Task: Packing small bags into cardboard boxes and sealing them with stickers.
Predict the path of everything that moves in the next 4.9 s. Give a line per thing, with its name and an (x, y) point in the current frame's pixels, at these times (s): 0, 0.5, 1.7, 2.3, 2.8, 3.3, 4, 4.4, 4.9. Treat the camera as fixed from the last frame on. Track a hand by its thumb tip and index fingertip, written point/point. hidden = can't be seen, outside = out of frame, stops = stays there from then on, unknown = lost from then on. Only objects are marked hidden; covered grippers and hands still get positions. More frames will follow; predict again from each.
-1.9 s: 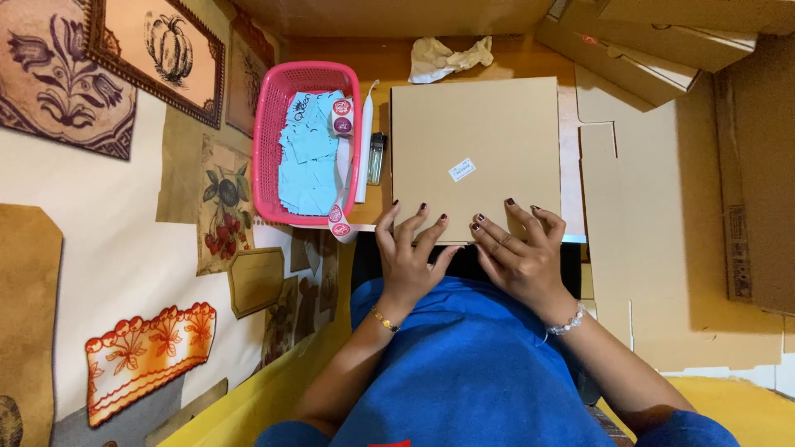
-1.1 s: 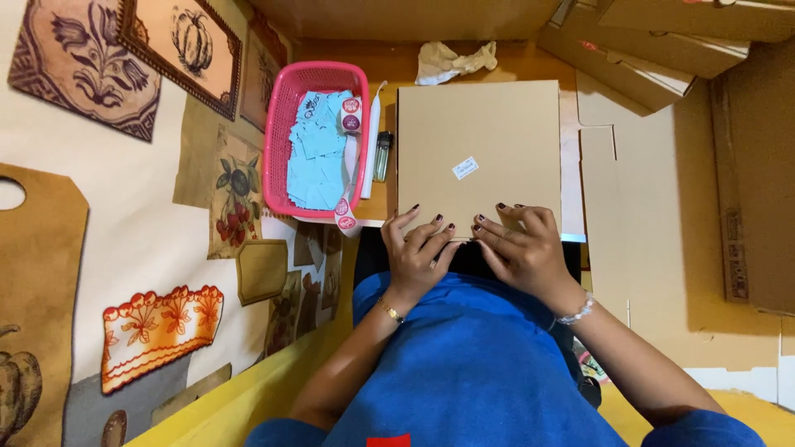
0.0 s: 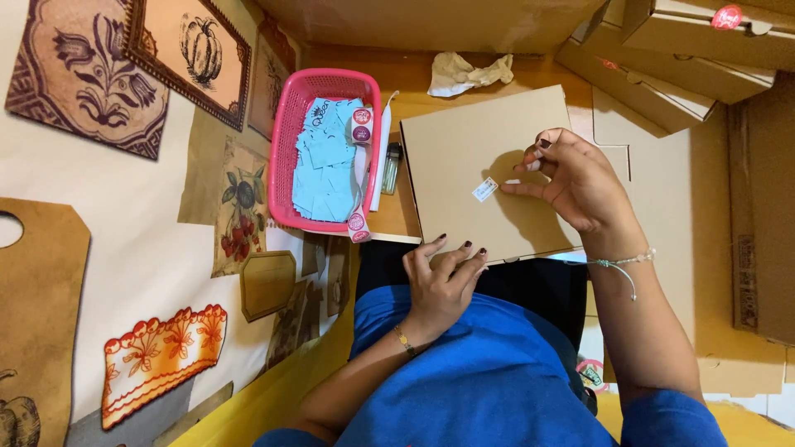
right hand: (544, 146)/(538, 146) (543, 146)/(537, 145) (540, 150)/(519, 149) (508, 181)/(498, 179) (510, 180)/(497, 180) (510, 181)/(499, 181) (513, 182)/(500, 179) (510, 180)/(502, 176) (504, 181)/(498, 176)

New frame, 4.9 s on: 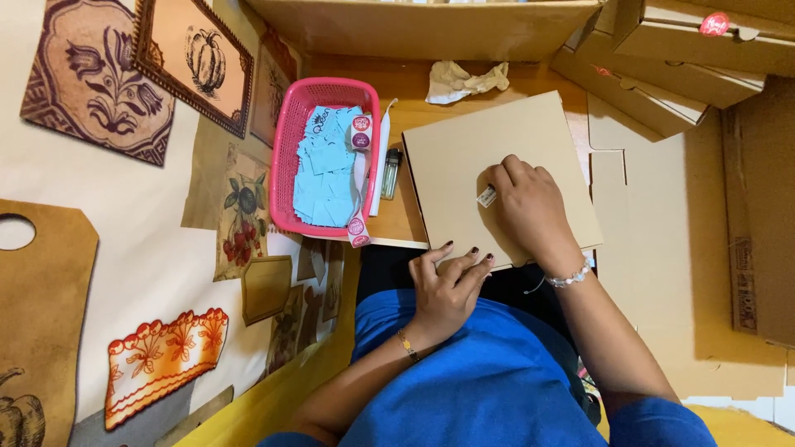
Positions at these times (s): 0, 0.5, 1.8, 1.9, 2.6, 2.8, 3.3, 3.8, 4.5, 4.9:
right hand: (501, 186)/(494, 181) (503, 183)/(499, 178) (500, 184)/(503, 183) (503, 178)/(503, 178) (505, 189)/(503, 184) (499, 198)/(500, 185) (496, 202)/(497, 204) stops

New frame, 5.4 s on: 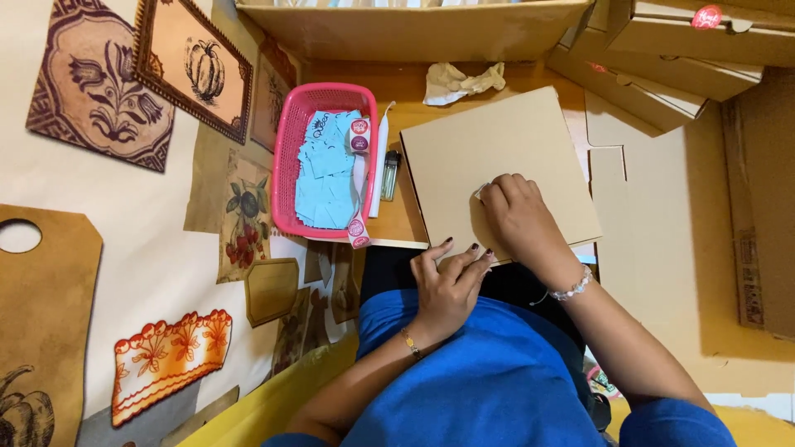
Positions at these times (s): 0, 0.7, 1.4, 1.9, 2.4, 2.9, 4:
right hand: (491, 201)/(487, 197) (485, 196)/(486, 193) (484, 196)/(491, 199) (483, 196)/(485, 195) (485, 199)/(485, 198) (490, 193)/(487, 181) (491, 191)/(495, 192)

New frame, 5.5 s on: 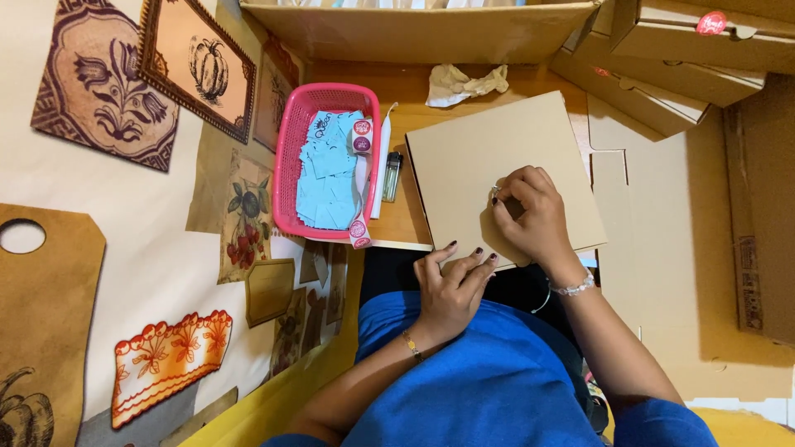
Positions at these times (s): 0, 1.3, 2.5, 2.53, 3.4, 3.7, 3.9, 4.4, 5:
flat closed cardboard box: (501, 181) (502, 182) (502, 182) (501, 181) (504, 183) (503, 182) (503, 182) (505, 183) (510, 207)
small white label sticker: (494, 192) (494, 195) (491, 196) (492, 196) (497, 193) (494, 189) (488, 188) (544, 157) (597, 206)
left hand: (489, 270)/(495, 266) (489, 270)/(498, 263) (490, 269)/(496, 264) (490, 269)/(496, 264) (491, 270)/(497, 266) (490, 270)/(498, 264) (490, 271)/(497, 264) (491, 253)/(490, 244) (502, 215)/(505, 211)
right hand: (498, 201)/(501, 204) (508, 183)/(500, 178) (505, 196)/(503, 189) (511, 195)/(505, 183) (507, 189)/(501, 183) (504, 183)/(495, 181) (500, 185)/(488, 181) (552, 160)/(545, 146) (606, 204)/(605, 202)

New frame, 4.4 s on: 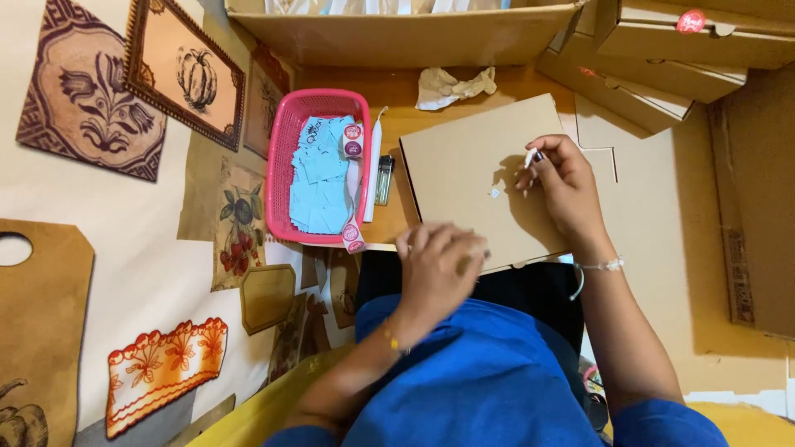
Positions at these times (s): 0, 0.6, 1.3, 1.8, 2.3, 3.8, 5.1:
flat closed cardboard box: (493, 184) (500, 207) stops
small white label sticker: (530, 156) (584, 204) (505, 226) hidden hidden hidden hidden
left hand: (481, 253)/(480, 244) (492, 215)/(494, 211) (498, 238)/(498, 218) (383, 303)/(384, 299) (331, 298)/(330, 303) (456, 299)/(447, 253) (457, 297)/(447, 251)
right hand: (538, 159)/(531, 146) (592, 201)/(591, 199) (513, 223)/(515, 219) (409, 327)/(387, 315) (524, 226)/(508, 213) (512, 212)/(495, 213) (512, 216)/(498, 212)

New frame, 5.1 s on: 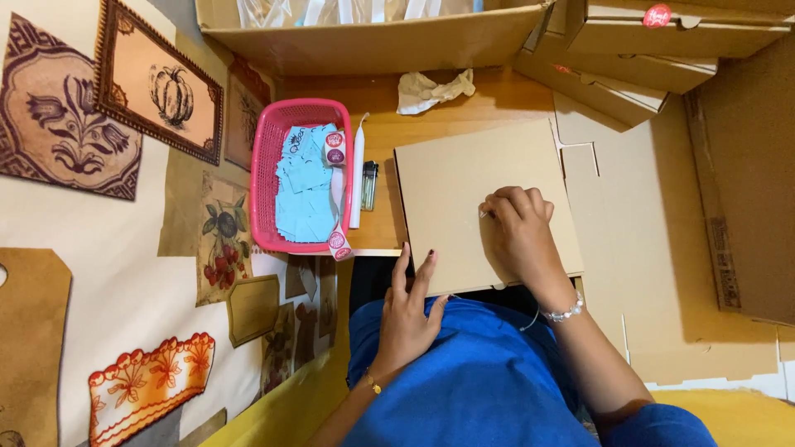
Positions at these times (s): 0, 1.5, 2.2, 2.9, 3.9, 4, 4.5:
left hand: (447, 298)/(435, 253) (447, 298)/(438, 253) (446, 298)/(434, 252) (362, 299)/(366, 295) (339, 306)/(330, 292) (333, 291)/(330, 276) (338, 266)/(338, 253)
right hand: (497, 214)/(483, 211) (489, 212)/(490, 214) (508, 206)/(508, 206) (397, 289)/(393, 261) (346, 268)/(336, 249) (344, 265)/(333, 249) (344, 260)/(335, 254)

